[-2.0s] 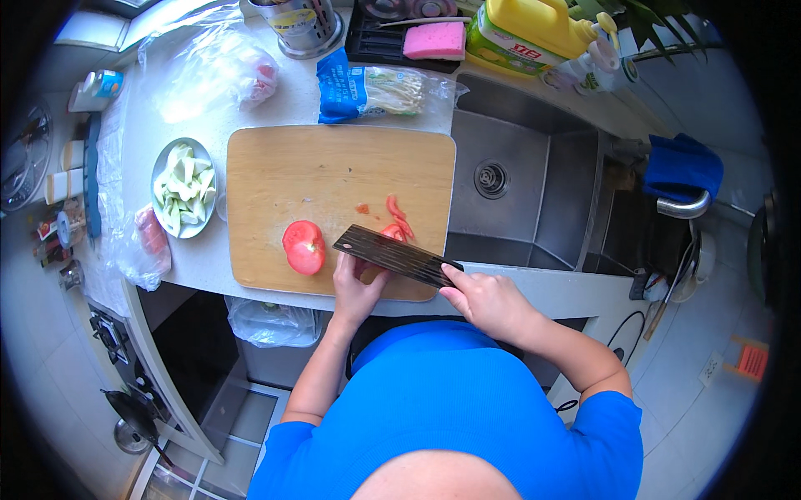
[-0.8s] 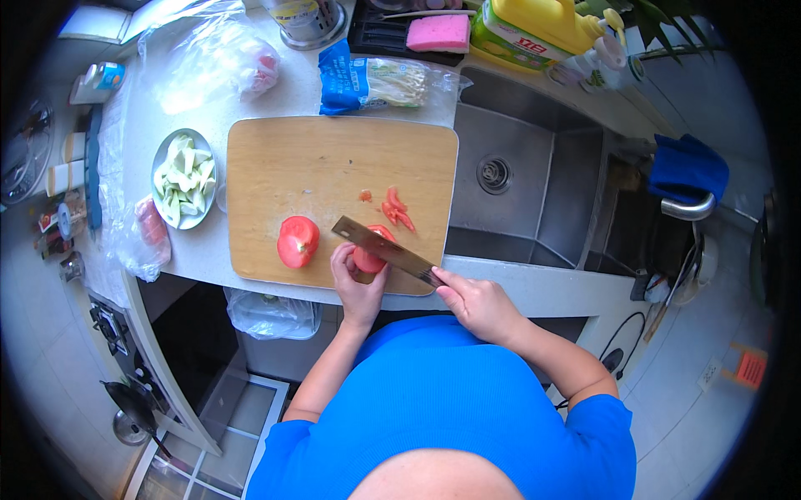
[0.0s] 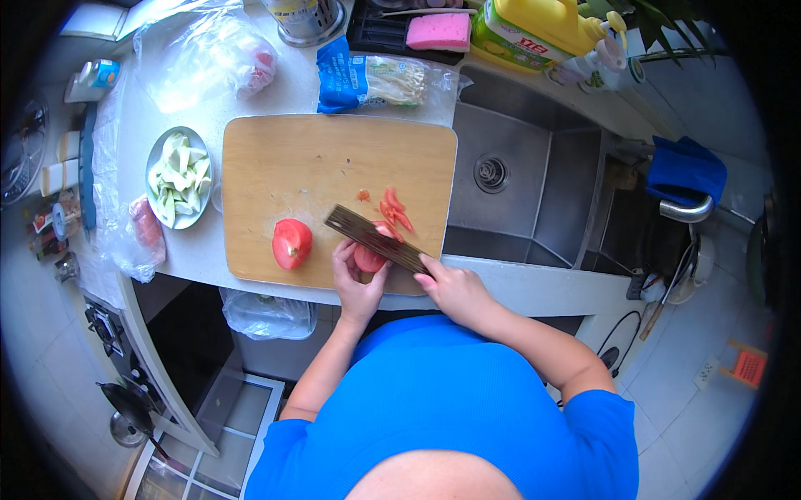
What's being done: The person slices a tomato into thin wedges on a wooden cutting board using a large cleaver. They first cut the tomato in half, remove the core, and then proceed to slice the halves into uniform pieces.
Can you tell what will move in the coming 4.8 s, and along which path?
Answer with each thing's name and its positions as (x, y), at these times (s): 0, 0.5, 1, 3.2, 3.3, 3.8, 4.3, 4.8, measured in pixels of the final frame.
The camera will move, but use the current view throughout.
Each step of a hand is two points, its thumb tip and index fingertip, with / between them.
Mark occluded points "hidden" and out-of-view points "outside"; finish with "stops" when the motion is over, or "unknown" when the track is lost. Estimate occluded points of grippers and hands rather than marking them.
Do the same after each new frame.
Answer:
large cleaver: (380, 241) (389, 226) (378, 252) (373, 244) (367, 241) (365, 224) (372, 236) (377, 250)
left hand: (387, 263)/(354, 241) (374, 261)/(348, 234) (370, 261)/(354, 237) (379, 261)/(352, 244) (378, 261)/(351, 244) (377, 263)/(348, 240) (376, 262)/(353, 240) (367, 261)/(350, 240)
right hand: (412, 280)/(422, 257) (429, 272)/(431, 254) (415, 293)/(428, 261) (418, 289)/(427, 269) (409, 281)/(418, 262) (404, 260)/(408, 249) (405, 273)/(415, 256) (422, 288)/(430, 264)

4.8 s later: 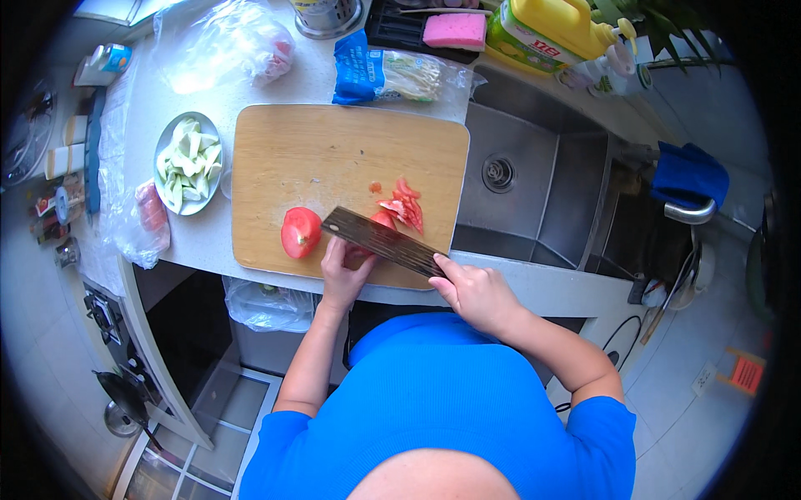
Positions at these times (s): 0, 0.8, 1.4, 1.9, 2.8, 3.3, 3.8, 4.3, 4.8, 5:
large cleaver: (387, 242) (345, 216) (386, 244) (365, 228) (341, 211) (392, 231) (393, 254) (393, 253) (381, 232) (366, 224)
right hand: (432, 282)/(439, 259) (386, 255)/(397, 234) (428, 284)/(439, 271) (409, 268)/(416, 252) (382, 251)/(394, 235) (433, 289)/(434, 262) (441, 301)/(445, 278) (441, 298)/(447, 274) (421, 272)/(423, 255) (409, 269)/(412, 253)

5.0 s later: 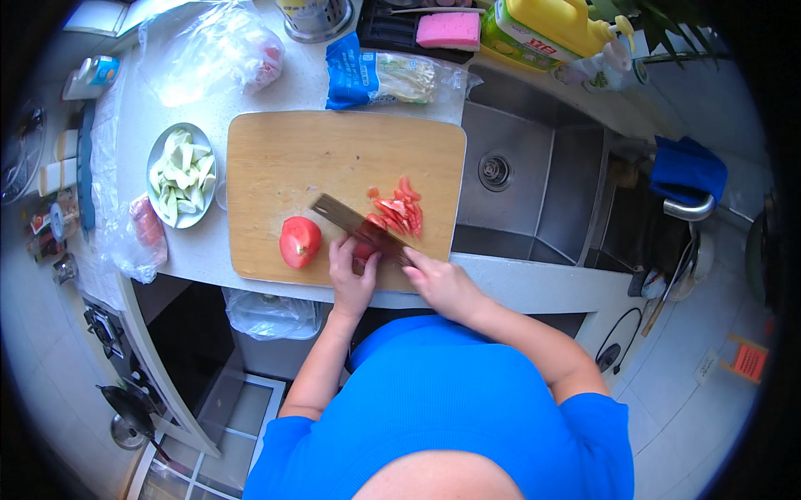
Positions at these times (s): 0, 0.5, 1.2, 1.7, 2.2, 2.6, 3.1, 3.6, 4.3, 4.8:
large cleaver: (364, 229) (381, 248) (382, 245) (382, 223) (372, 243) (366, 234) (366, 234) (380, 243) (371, 235) (373, 211)
right hand: (410, 273)/(412, 256) (432, 291)/(432, 270) (424, 284)/(427, 264) (423, 266)/(422, 249) (422, 284)/(426, 266) (414, 275)/(416, 259) (410, 275)/(412, 254) (432, 284)/(434, 261) (416, 272)/(421, 252) (414, 253)/(413, 239)

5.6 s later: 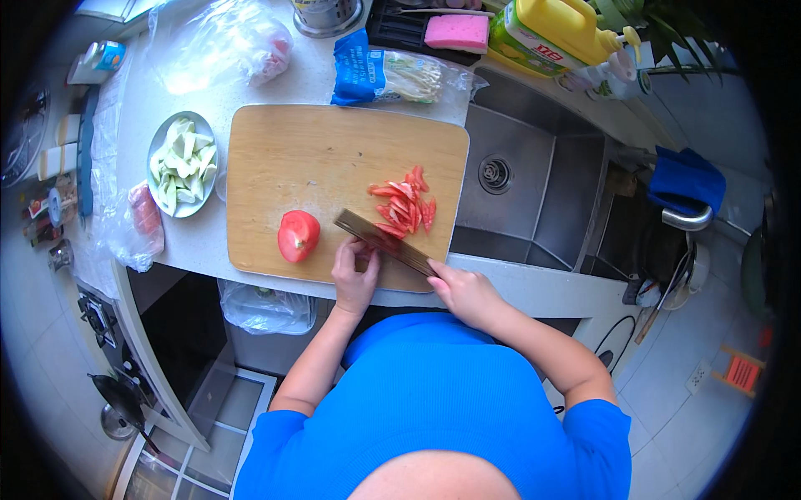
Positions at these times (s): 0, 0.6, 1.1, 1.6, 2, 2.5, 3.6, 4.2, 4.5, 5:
large cleaver: (387, 242) (379, 238) (355, 212) (388, 238) (389, 253) (370, 234) (389, 244) (377, 228) (369, 229) (405, 243)
tomato half: (373, 246) hidden hidden (383, 241) stops
right hand: (423, 279)/(426, 259) (431, 280)/(429, 262) (400, 257)/(401, 247) (434, 282)/(433, 267) (439, 295)/(442, 275) (416, 274)/(418, 256) (430, 286)/(431, 273) (423, 273)/(421, 260) (413, 271)/(415, 255) (451, 291)/(447, 278)

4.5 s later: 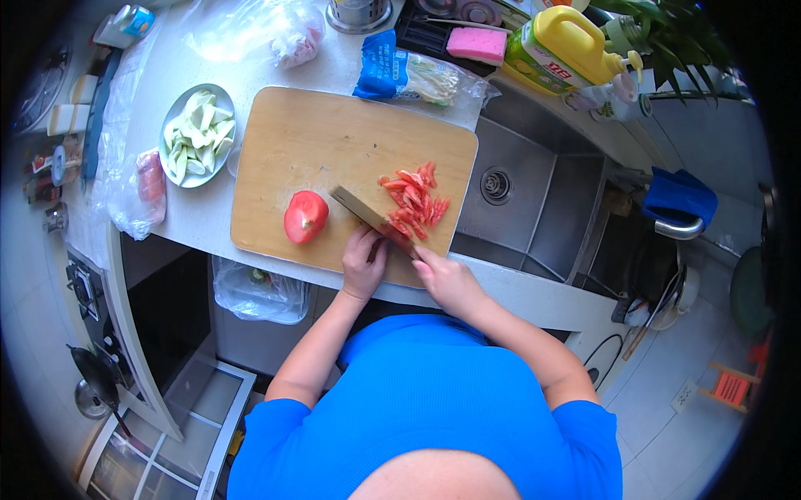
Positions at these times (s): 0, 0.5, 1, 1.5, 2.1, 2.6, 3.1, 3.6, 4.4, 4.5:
large cleaver: (374, 220) (409, 236) (387, 233) (397, 234) (404, 237) (387, 214) (401, 244) (416, 239) stops
right hand: (414, 264)/(416, 251) (450, 285)/(446, 274) (431, 279)/(431, 269) (425, 275)/(427, 264) (437, 277)/(436, 268) (430, 263)/(425, 254) (441, 294)/(437, 286) (453, 290)/(445, 285) stops

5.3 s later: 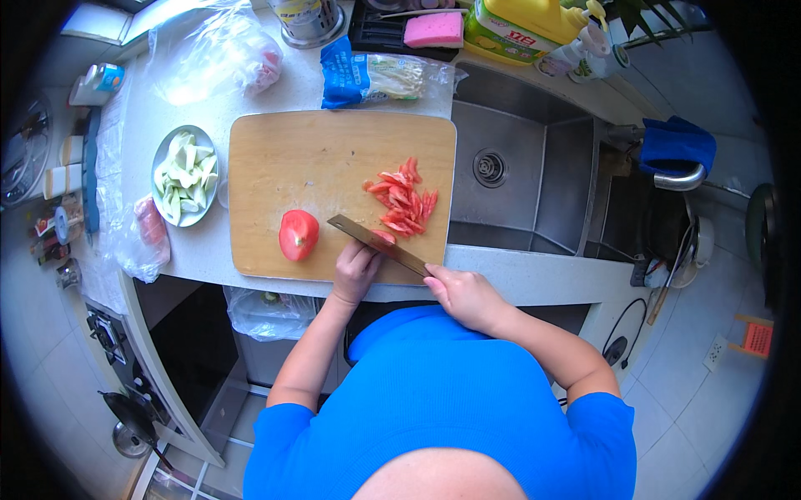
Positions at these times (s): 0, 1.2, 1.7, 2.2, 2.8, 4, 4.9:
large cleaver: (380, 245) (393, 223) (413, 217) (504, 226) (457, 229) (405, 252) (390, 225)
tomato half: (298, 234) (298, 234) (298, 234) (298, 234) (298, 229) (378, 243) (365, 251)
pile of tomato slices: (400, 197) (400, 197) (401, 206) (402, 180) (402, 186) stops
left hand: (379, 250)/(379, 243) (395, 250)/(391, 246) (404, 243)/(404, 227) (416, 220)/(429, 209) (323, 227)/(283, 196) (378, 260)/(359, 234) (377, 265)/(344, 249)
right hand: (428, 283)/(431, 270) (430, 255)/(431, 260) (463, 270)/(455, 260) (529, 283)/(514, 299) (484, 306)/(484, 268) (459, 287)/(459, 265) (442, 258)/(436, 245)

